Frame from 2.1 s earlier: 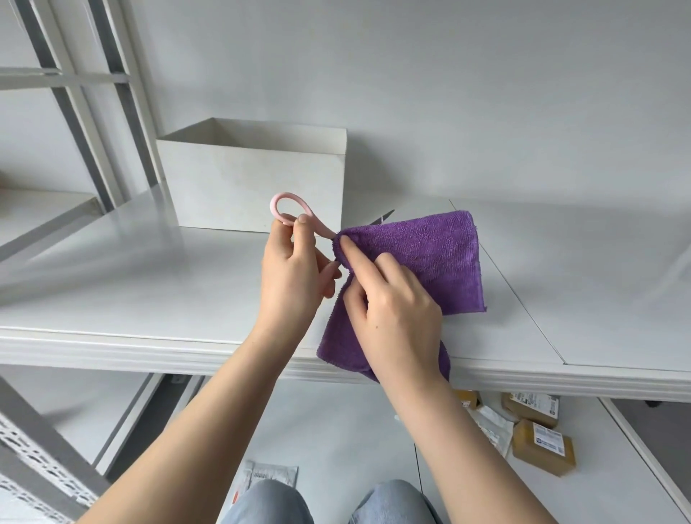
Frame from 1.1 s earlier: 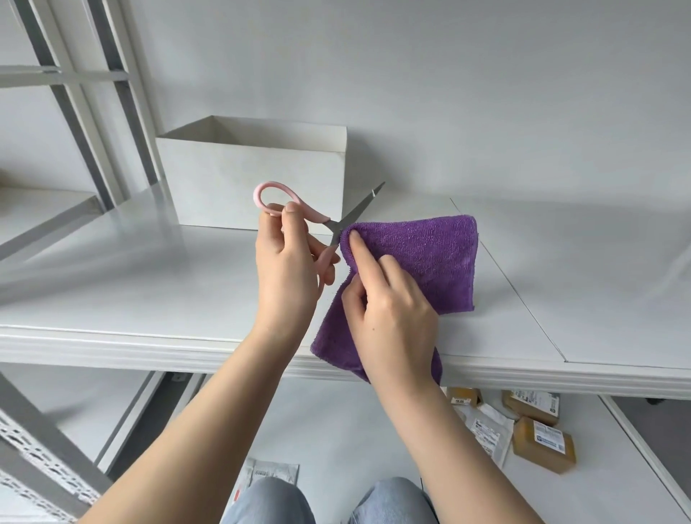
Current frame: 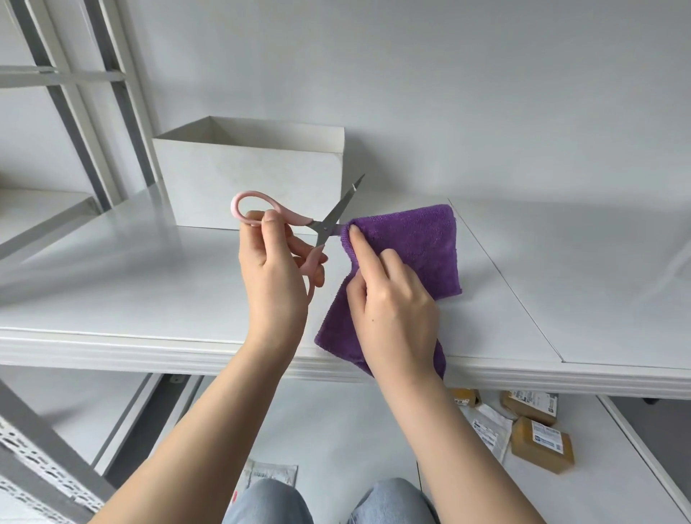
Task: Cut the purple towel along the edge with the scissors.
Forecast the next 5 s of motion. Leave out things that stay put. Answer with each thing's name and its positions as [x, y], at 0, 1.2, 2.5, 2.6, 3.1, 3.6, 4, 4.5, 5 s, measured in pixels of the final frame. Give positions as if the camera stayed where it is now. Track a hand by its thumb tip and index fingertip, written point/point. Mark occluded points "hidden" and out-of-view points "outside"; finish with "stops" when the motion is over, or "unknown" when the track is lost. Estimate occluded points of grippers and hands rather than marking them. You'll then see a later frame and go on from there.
purple towel: [409, 265] [397, 279] [381, 284] [382, 284] [399, 285] stops
left hand: [273, 216]/[299, 224] [280, 215]/[303, 221] [282, 220]/[302, 227] [286, 220]/[306, 229] [279, 221]/[298, 228] [281, 223]/[302, 228] [279, 225]/[304, 230] [284, 224]/[309, 230] [285, 226]/[309, 231]
right hand: [374, 265]/[362, 228] [357, 258]/[353, 220] [366, 246]/[361, 231] [362, 250]/[353, 233] [384, 254]/[367, 225] [384, 253]/[373, 225] [388, 253]/[378, 225] [390, 251]/[383, 224] [381, 254]/[372, 225]

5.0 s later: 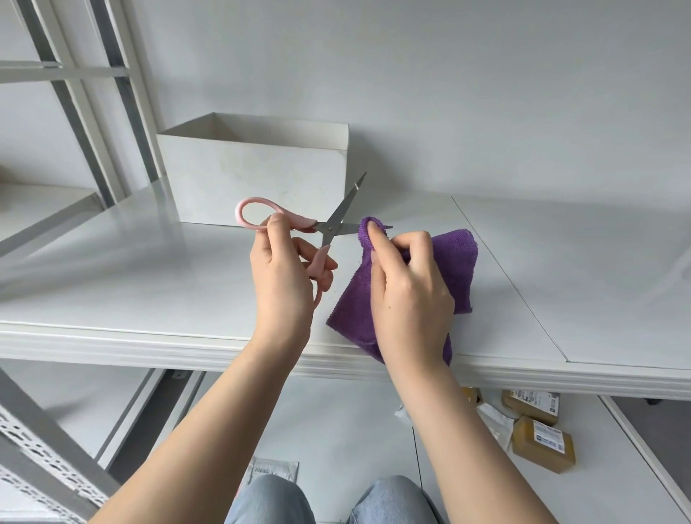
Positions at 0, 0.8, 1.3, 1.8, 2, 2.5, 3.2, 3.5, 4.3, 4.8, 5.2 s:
purple towel: [406, 285] [432, 282] [415, 290] [405, 290] [415, 292] [409, 288] [389, 290] [413, 291] [398, 289] stops
left hand: [289, 223]/[312, 228] [273, 223]/[298, 229] [285, 224]/[312, 233] [286, 225]/[312, 232] [283, 227]/[309, 233] [282, 225]/[309, 232] [285, 230]/[310, 237] [281, 225]/[307, 233] [292, 218]/[317, 227] stops
right hand: [384, 252]/[376, 223] [419, 243]/[413, 215] [397, 254]/[387, 225] [387, 250]/[376, 223] [398, 253]/[388, 227] [390, 255]/[378, 227] [365, 257]/[349, 229] [392, 254]/[382, 228] [376, 254]/[365, 225] [373, 255]/[356, 226] [377, 253]/[364, 225]

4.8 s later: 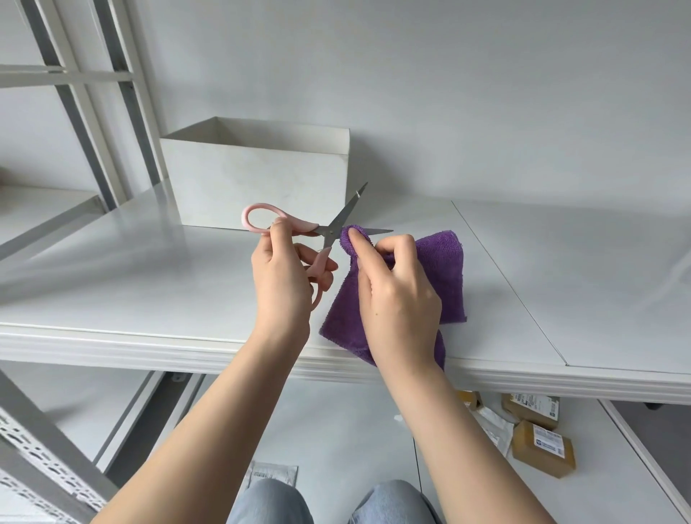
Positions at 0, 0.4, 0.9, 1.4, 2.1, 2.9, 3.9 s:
pink-handled scissors: [330, 232] [332, 233] [330, 232] [331, 234] [333, 242] [331, 244] [344, 245]
purple towel: [396, 292] [398, 292] [409, 293] [420, 292] [460, 247] [439, 255] [442, 263]
left hand: [294, 224]/[317, 231] [293, 225]/[317, 232] [292, 226]/[316, 232] [292, 229]/[315, 235] [299, 213]/[324, 234] [324, 227]/[336, 245] [337, 237]/[339, 247]
right hand: [374, 259]/[358, 230] [378, 256]/[366, 229] [392, 256]/[388, 228] [405, 257]/[394, 228] [405, 211]/[387, 201] [372, 244]/[356, 233] [399, 232]/[386, 209]

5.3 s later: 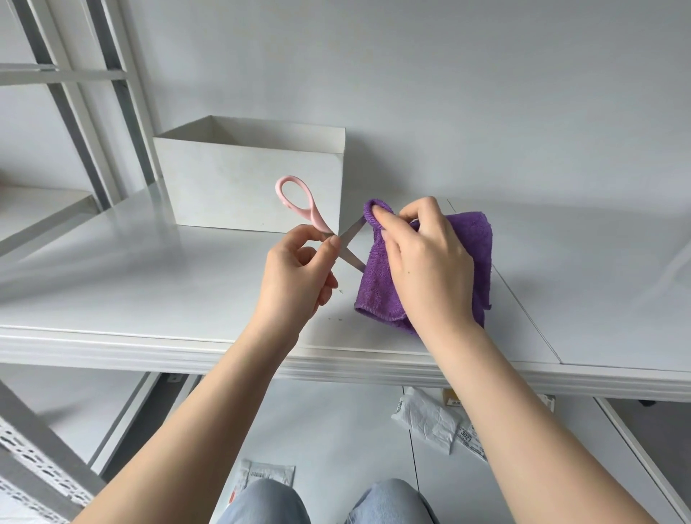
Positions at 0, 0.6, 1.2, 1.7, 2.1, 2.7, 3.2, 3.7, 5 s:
pink-handled scissors: [340, 242] [343, 242] [344, 245] [321, 229] [328, 239] [331, 240] [323, 236] [319, 227] [303, 227]
purple towel: [429, 266] [433, 265] [437, 263] [413, 274] [419, 279] [424, 284] [425, 285] [414, 271] [415, 280]
left hand: [333, 234]/[335, 245] [337, 234]/[339, 244] [337, 240]/[339, 249] [317, 232]/[331, 242] [317, 228]/[329, 238] [320, 228]/[332, 239] [313, 227]/[324, 235] [308, 224]/[320, 232] [291, 223]/[302, 224]
right hand: [390, 226]/[380, 207] [399, 226]/[390, 205] [407, 227]/[398, 205] [367, 252]/[345, 229] [390, 242]/[374, 223] [375, 259]/[356, 249] [381, 269]/[361, 256] [367, 254]/[340, 232] [375, 261]/[351, 240]

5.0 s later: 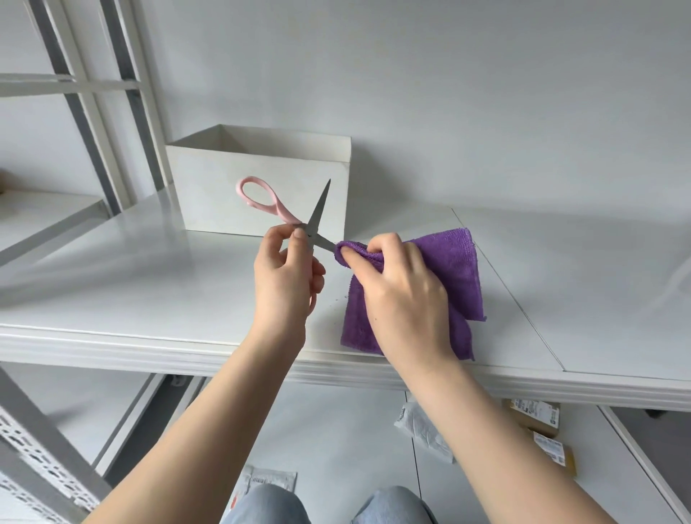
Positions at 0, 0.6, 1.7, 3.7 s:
pink-handled scissors: [310, 233] [300, 229] [348, 239] [279, 218]
purple towel: [419, 286] [422, 282] [378, 301] [348, 260]
left hand: [298, 229]/[309, 231] [287, 226]/[299, 226] [339, 230]/[336, 244] [334, 251]/[319, 229]
right hand: [379, 267]/[356, 246] [380, 267]/[357, 244] [374, 254]/[364, 231] [376, 232]/[384, 221]

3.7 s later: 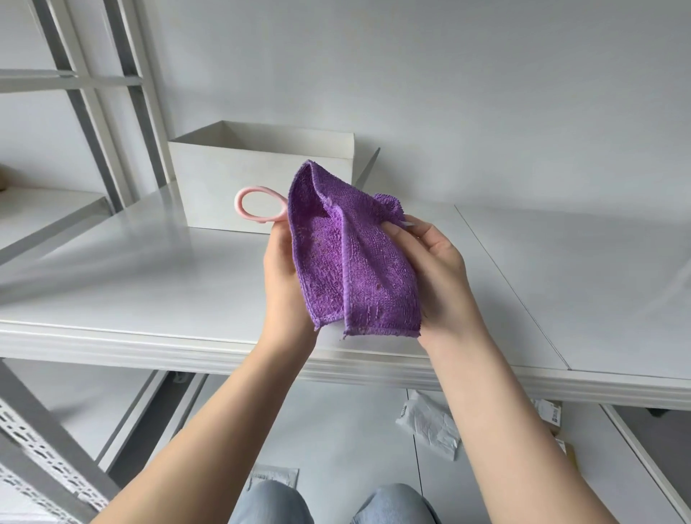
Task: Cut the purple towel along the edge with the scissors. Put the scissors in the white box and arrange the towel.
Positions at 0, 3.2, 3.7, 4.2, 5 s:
pink-handled scissors: [283, 214] [345, 248] [326, 236] [340, 237] [358, 243]
purple towel: [352, 257] [432, 249] [425, 260] [470, 255] [453, 287]
left hand: [338, 248]/[324, 226] [337, 238]/[339, 258] [320, 231]/[324, 243] [337, 237]/[343, 246] [354, 244]/[361, 253]
right hand: [380, 228]/[389, 217] [446, 233]/[444, 221] [454, 239]/[453, 239] [493, 215]/[480, 227] [488, 242]/[497, 239]

